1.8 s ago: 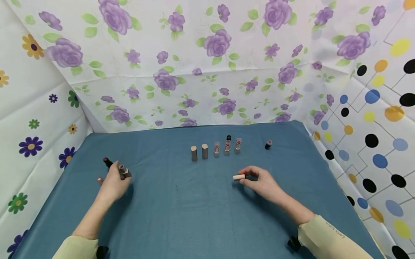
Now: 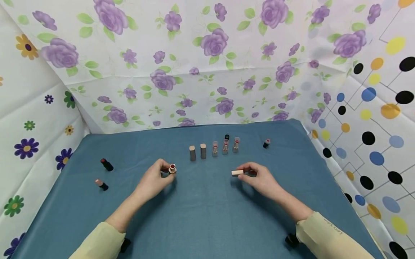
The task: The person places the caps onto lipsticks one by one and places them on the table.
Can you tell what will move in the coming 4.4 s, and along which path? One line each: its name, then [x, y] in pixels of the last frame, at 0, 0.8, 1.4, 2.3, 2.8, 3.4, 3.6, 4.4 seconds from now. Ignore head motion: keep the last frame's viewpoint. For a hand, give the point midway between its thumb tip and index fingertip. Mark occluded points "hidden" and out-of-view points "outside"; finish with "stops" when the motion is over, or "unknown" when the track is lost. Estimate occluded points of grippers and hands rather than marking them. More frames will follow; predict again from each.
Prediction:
rose-gold lipstick base: [172, 169] [194, 173] [200, 176] [201, 179] [182, 165] [182, 159] stops
rose-gold lipstick cap: [237, 173] [227, 169] [218, 173] [210, 176] [187, 160] [181, 153] stops
left hand: [172, 171] [193, 175] [201, 178] [205, 179] [184, 165] [181, 157] [181, 156] [171, 149]
right hand: [234, 171] [224, 167] [215, 170] [209, 172] [226, 163] [241, 162] [242, 163] [255, 154]

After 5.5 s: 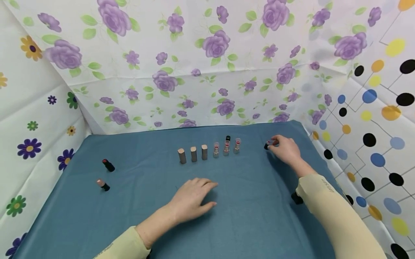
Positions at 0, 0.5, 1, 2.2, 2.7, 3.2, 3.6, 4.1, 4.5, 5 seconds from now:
red lipstick in black tube: [109, 165] [109, 165] [109, 165] [109, 165] [109, 165] [108, 165] [109, 165] [102, 156] [120, 157] [154, 172]
black and clear lipstick cap: [268, 145] [267, 145] [268, 145] [245, 166] [246, 168] [245, 169] [246, 170] [246, 167] stops
left hand: [215, 191] [219, 194] [213, 189] [149, 158] [101, 146] [109, 164] [112, 165] [107, 158] [124, 159] [155, 175]
right hand: [266, 142] [263, 142] [265, 141] [243, 163] stops

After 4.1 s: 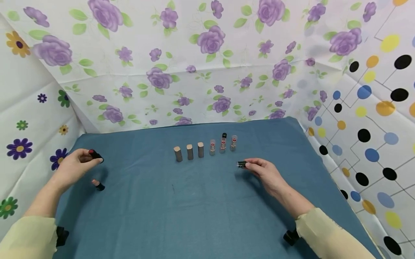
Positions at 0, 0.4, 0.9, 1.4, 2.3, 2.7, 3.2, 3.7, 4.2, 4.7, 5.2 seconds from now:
red lipstick in black tube: [96, 155] [114, 156] [150, 171] [177, 179] [199, 173] [202, 173] [202, 173] [202, 174] [202, 174] [194, 178] [165, 162]
black and clear lipstick cap: [242, 164] [244, 163] [243, 164] [238, 166] [226, 169] [220, 170] [215, 172] [213, 174] [212, 174] [204, 175] [163, 157]
left hand: [101, 157] [119, 158] [150, 174] [174, 180] [196, 175] [198, 175] [200, 175] [201, 176] [203, 176] [196, 177] [165, 162]
right hand: [241, 161] [242, 160] [242, 161] [237, 163] [225, 166] [219, 167] [215, 169] [213, 170] [213, 172] [212, 169] [237, 160]

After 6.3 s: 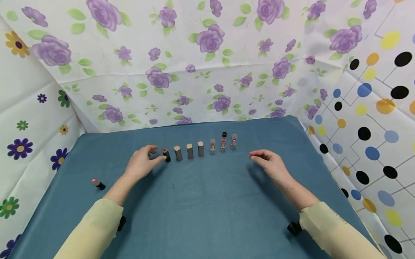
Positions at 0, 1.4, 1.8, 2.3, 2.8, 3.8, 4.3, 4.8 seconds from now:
black lipstick cap: [224, 135] [224, 135] [224, 133] [223, 130] [239, 128] [242, 165] stops
left hand: [160, 151] [197, 192] [198, 195] [196, 195] [194, 192] [128, 156] [83, 173] [101, 182]
right hand: [247, 154] [225, 129] [220, 134] [221, 130] [237, 127] [240, 162] stops

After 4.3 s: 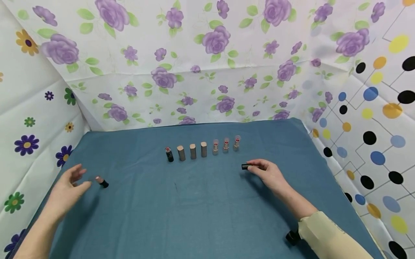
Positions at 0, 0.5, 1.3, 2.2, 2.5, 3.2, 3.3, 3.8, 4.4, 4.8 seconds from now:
pink lipstick with black base: [102, 182] [102, 182] [101, 182] [132, 169] [142, 170] [186, 169] [192, 170] [198, 172] stops
black lipstick cap: [247, 167] [247, 169] [247, 169] [247, 166] [245, 166] [229, 165] [226, 166] [218, 170] [215, 172] [213, 173]
left hand: [88, 170] [105, 180] [105, 181] [133, 170] [142, 172] [182, 172] [188, 172] [194, 173] stops
right hand: [243, 164] [244, 165] [244, 166] [244, 163] [242, 162] [226, 163] [224, 164] [216, 168] [212, 170] [210, 171]

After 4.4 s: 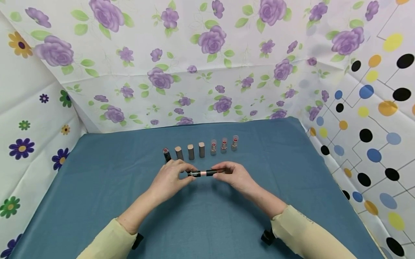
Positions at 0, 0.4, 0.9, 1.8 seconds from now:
pink lipstick with black base: [196, 173] [197, 174] [196, 177] [157, 167]
black lipstick cap: [213, 173] [211, 173] [209, 173] [158, 162]
left hand: [194, 175] [195, 175] [197, 178] [158, 167]
right hand: [210, 170] [208, 171] [207, 171] [233, 160]

